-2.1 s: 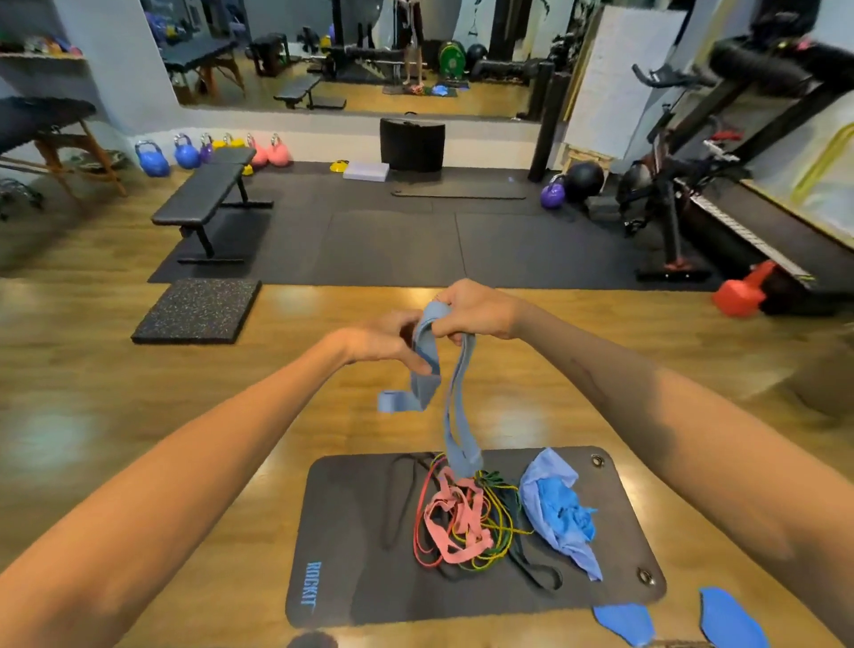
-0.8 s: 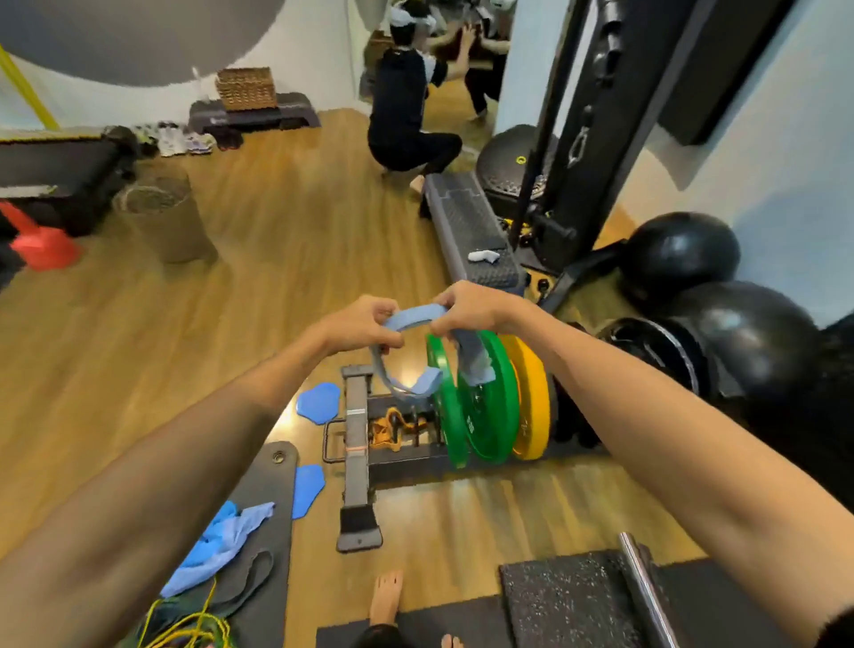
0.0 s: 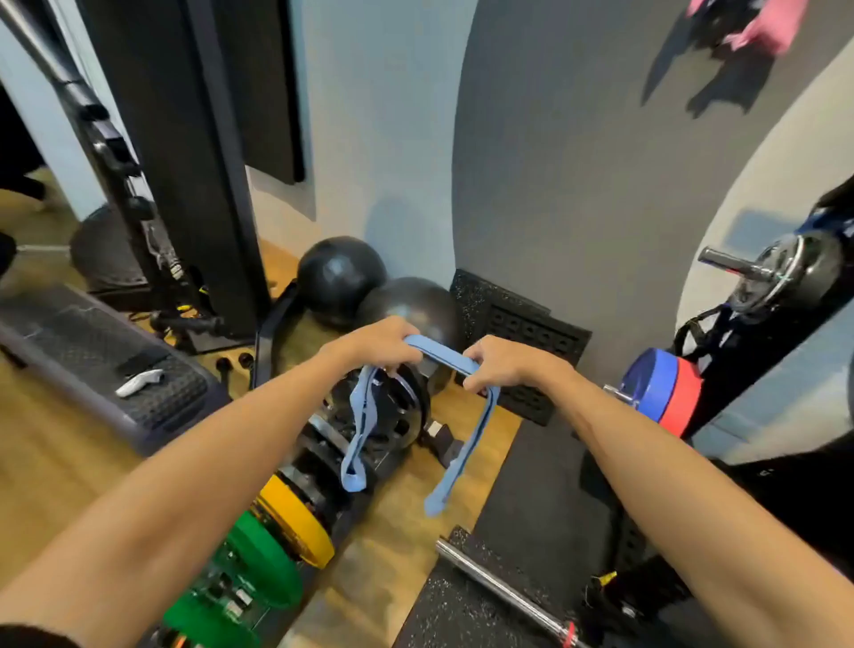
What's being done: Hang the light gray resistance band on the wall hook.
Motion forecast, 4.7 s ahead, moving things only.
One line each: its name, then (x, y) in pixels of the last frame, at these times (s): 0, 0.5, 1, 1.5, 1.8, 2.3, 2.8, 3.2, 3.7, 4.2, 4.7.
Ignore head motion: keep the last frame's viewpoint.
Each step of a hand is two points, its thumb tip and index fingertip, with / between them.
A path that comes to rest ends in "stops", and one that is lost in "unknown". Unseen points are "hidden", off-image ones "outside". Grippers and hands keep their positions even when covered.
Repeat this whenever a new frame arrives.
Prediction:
light gray resistance band: (442, 354) (558, 220) (610, 98) outside outside outside outside outside outside outside outside
left hand: (413, 357)/(412, 362) (529, 221)/(520, 226) (579, 99)/(574, 111) (677, 1)/(664, 5) outside outside outside outside outside outside (627, 55)/(618, 55)
right hand: (471, 388)/(476, 384) (590, 247)/(591, 248) (636, 112)/(633, 120) (722, 15)/(721, 21) outside outside outside outside outside outside (632, 63)/(627, 61)

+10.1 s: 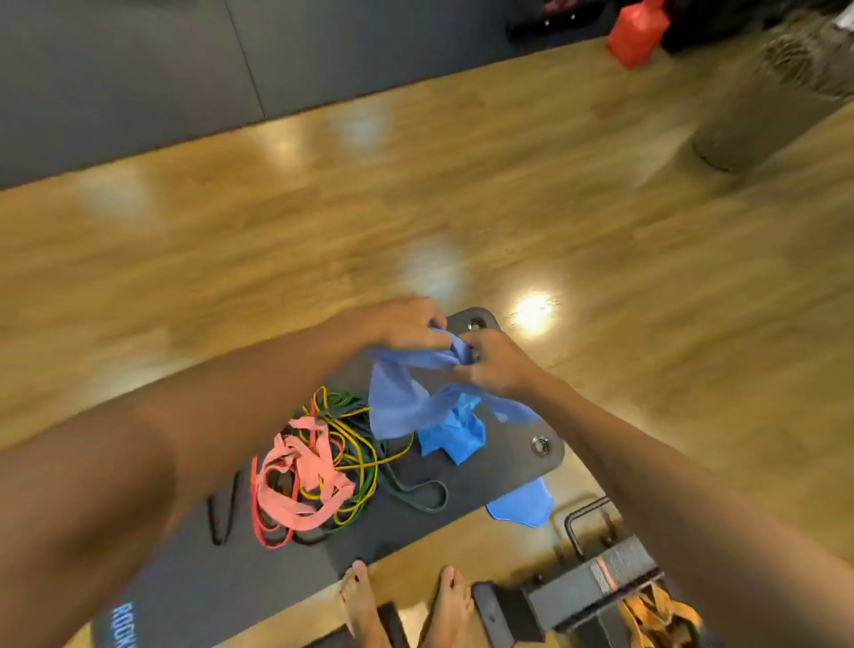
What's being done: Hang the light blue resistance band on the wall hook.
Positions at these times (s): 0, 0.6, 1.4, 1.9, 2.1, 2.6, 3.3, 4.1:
light blue resistance band: (420, 387) (376, 328) (311, 391) (700, 640) (665, 579) outside hidden hidden
right hand: (451, 371)/(475, 371) (261, 263)/(289, 266) unknown

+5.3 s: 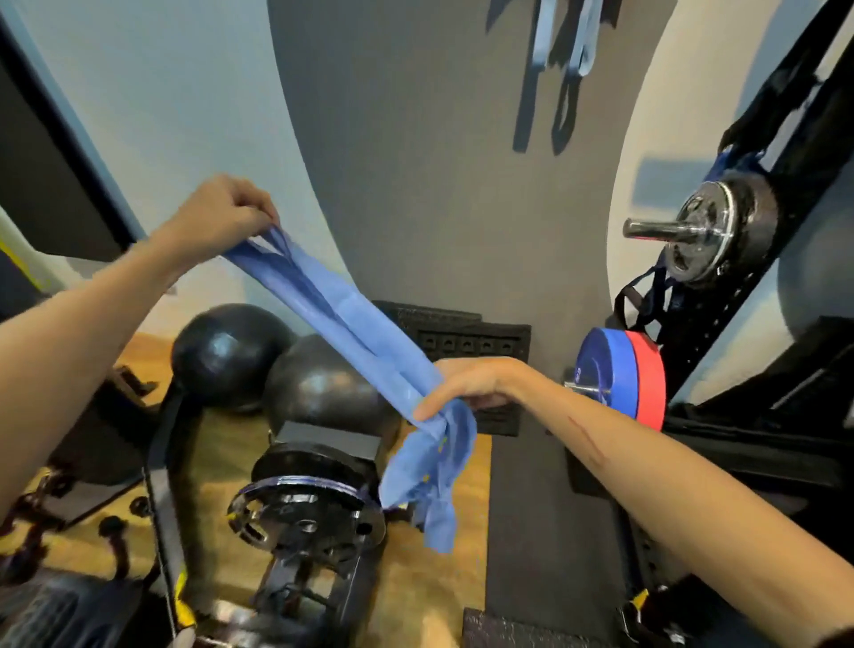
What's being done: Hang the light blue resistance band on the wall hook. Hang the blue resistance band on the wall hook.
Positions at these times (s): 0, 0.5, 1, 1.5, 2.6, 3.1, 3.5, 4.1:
light blue resistance band: (374, 354) (422, 215) (452, 53) outside outside outside outside hidden
left hand: (261, 223)/(279, 234) (410, 214)/(421, 157) (440, 57)/(432, 49) outside outside outside outside (394, 226)/(332, 210)
right hand: (411, 426)/(406, 420) (400, 181)/(398, 180) (468, 66)/(465, 52) outside outside outside outside (380, 231)/(324, 216)

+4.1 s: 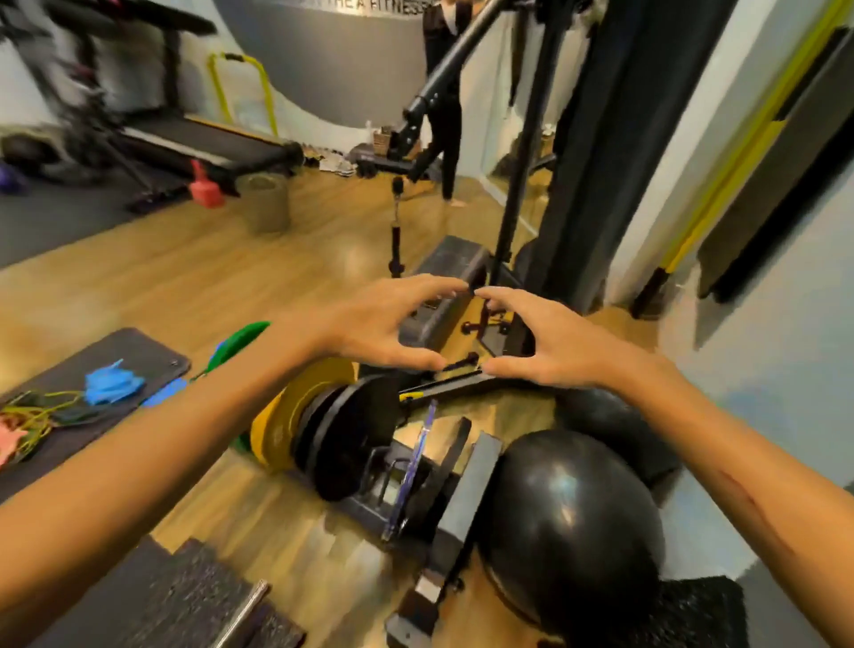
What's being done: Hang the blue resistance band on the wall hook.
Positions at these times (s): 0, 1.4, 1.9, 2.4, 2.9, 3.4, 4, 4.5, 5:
bright blue resistance band: (112, 383) (112, 383) (112, 383) (112, 383) (112, 383) (97, 381) (24, 292) outside outside
left hand: (450, 362)/(463, 285) outside outside outside (71, 374)/(73, 371) (94, 386)/(92, 370) (12, 264)/(7, 269) outside outside
right hand: (481, 367)/(475, 290) (15, 320)/outside outside (4, 315)/(15, 299) (80, 378)/(94, 363) (91, 380)/(99, 379) (20, 258)/(18, 255) outside outside

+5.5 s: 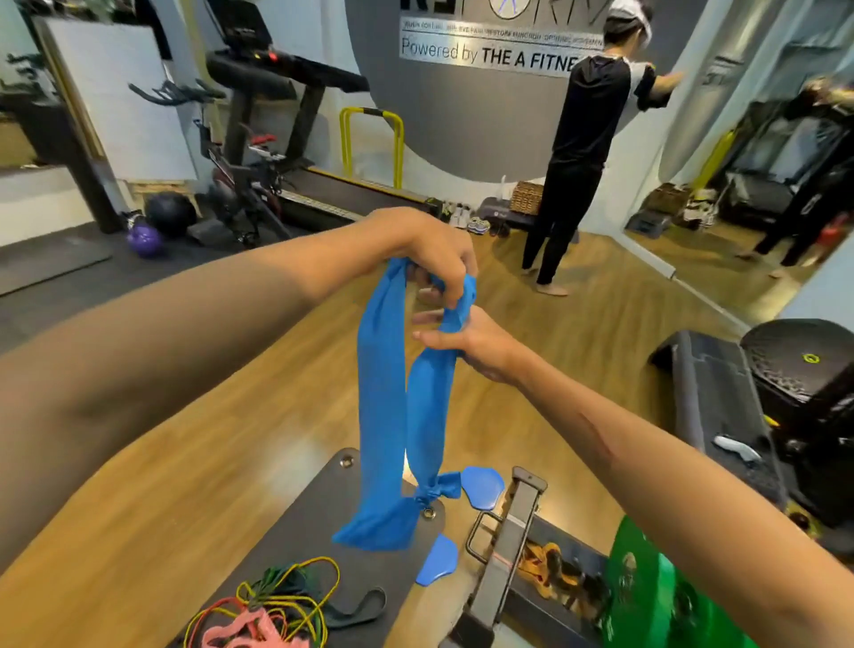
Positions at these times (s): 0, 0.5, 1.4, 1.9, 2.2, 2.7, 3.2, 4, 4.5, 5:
bright blue resistance band: (404, 408) (564, 439) outside outside outside hidden hidden hidden hidden hidden
left hand: (450, 303)/(453, 300) (554, 356)/(547, 356) outside outside unknown
right hand: (415, 347)/(416, 306) (633, 447)/(623, 424) outside outside outside unknown

